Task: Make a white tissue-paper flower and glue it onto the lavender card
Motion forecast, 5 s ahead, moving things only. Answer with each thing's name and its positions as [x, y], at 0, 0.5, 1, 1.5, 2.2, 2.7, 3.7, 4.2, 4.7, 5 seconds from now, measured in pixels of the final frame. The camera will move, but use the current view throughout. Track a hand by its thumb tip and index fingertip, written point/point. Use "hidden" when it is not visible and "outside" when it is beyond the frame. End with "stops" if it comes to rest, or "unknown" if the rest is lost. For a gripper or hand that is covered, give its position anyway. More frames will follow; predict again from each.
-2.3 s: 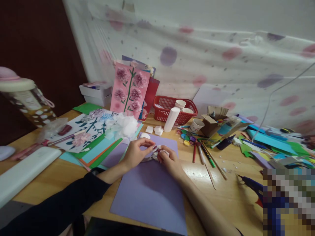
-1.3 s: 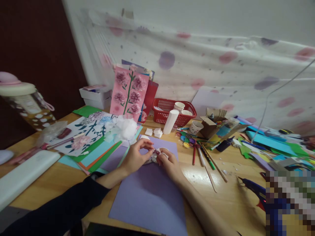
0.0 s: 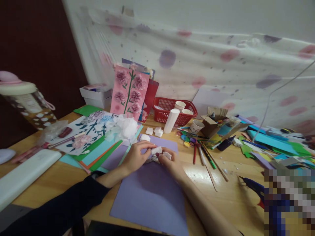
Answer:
left hand: [150, 148]/[157, 148] [152, 150]/[160, 149] [151, 151]/[160, 146] [152, 150]/[159, 146] [151, 153]/[161, 146] [152, 152]/[160, 146] [150, 143]/[149, 141] [146, 144]/[154, 147] [152, 149]/[159, 148] [153, 153]/[160, 148]

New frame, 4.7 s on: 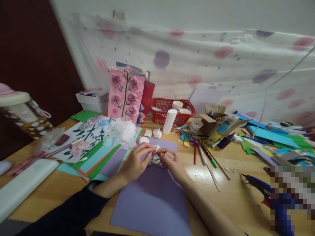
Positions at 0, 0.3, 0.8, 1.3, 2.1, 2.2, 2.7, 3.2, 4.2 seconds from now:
small bunch of white tissue-paper pieces: [157, 149] [157, 149] [154, 151] [155, 156] [154, 149] [154, 149] [156, 150] [156, 151] [154, 150]
left hand: [151, 152]/[157, 150] [152, 156]/[159, 150] [153, 153]/[151, 154] [156, 156]/[148, 159] [151, 152]/[156, 152] [150, 152]/[156, 151] [149, 155]/[157, 153] [153, 154]/[157, 153] [153, 152]/[153, 152]

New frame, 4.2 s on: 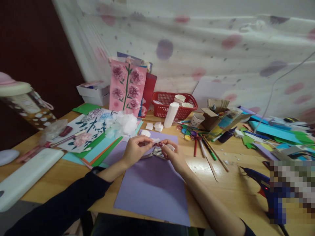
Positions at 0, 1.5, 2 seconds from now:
small bunch of white tissue-paper pieces: [156, 142] [155, 141] [145, 134]
left hand: [154, 143]/[154, 144] [146, 134]/[147, 131] [142, 129]/[142, 127]

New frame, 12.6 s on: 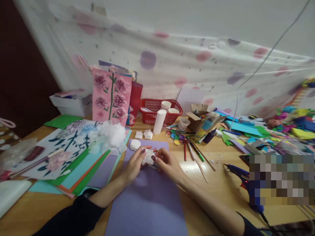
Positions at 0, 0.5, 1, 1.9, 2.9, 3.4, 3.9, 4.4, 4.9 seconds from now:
small bunch of white tissue-paper pieces: [149, 157] [156, 152] [160, 153] [157, 157] [156, 162] [156, 159] stops
left hand: [148, 150]/[151, 148] [152, 161]/[152, 154] [152, 148]/[151, 151] [154, 151]/[153, 152] [156, 157]/[151, 161] [154, 162]/[148, 164] [152, 159]/[152, 156] [142, 148]/[146, 151] [152, 160]/[155, 158]
right hand: [151, 155]/[154, 157] [157, 152]/[155, 156] [159, 152]/[157, 156] [161, 156]/[162, 160] [156, 159]/[161, 168] [157, 158]/[157, 166] [156, 159]/[157, 166] [158, 157]/[160, 164] [157, 158]/[157, 163]

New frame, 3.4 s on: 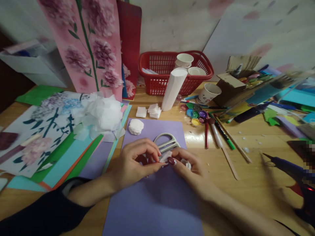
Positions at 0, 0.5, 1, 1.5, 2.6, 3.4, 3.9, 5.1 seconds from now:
small bunch of white tissue-paper pieces: [167, 158] [166, 157] [165, 154] [167, 154] [164, 151] [167, 158] [165, 157] [166, 161]
left hand: [164, 162]/[155, 164] [161, 158]/[161, 150] [144, 139]/[151, 143] [161, 159]/[165, 157] [150, 151]/[163, 148] [159, 158]/[170, 154] [158, 157]/[161, 158] [164, 164]/[158, 167]
right hand: [169, 159]/[169, 167] [168, 160]/[168, 166] [171, 156]/[174, 164] [170, 157]/[169, 162] [168, 155]/[170, 161] [169, 156]/[169, 162] [169, 157]/[166, 160] [166, 159]/[167, 164]

